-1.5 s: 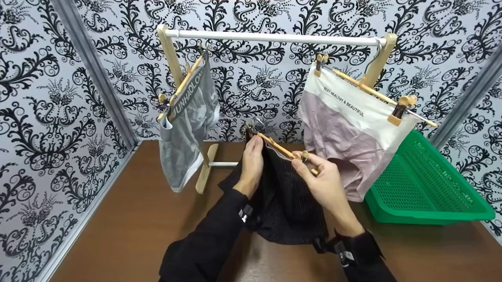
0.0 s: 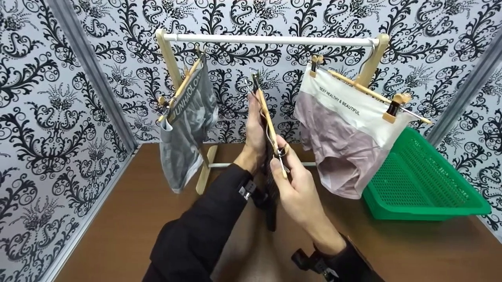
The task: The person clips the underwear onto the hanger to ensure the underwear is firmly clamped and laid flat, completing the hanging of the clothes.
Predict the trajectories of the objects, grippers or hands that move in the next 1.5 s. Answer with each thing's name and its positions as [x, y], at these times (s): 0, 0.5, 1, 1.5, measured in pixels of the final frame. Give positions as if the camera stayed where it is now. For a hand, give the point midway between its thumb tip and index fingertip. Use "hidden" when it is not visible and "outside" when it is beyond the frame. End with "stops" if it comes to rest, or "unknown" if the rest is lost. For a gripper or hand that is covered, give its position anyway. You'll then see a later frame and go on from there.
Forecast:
black underwear on wooden clip hanger: [269, 161] [266, 152] [271, 134] [263, 134]
left hand: [254, 94] [265, 76] [268, 71] [263, 63]
right hand: [276, 150] [278, 129] [281, 101] [275, 94]

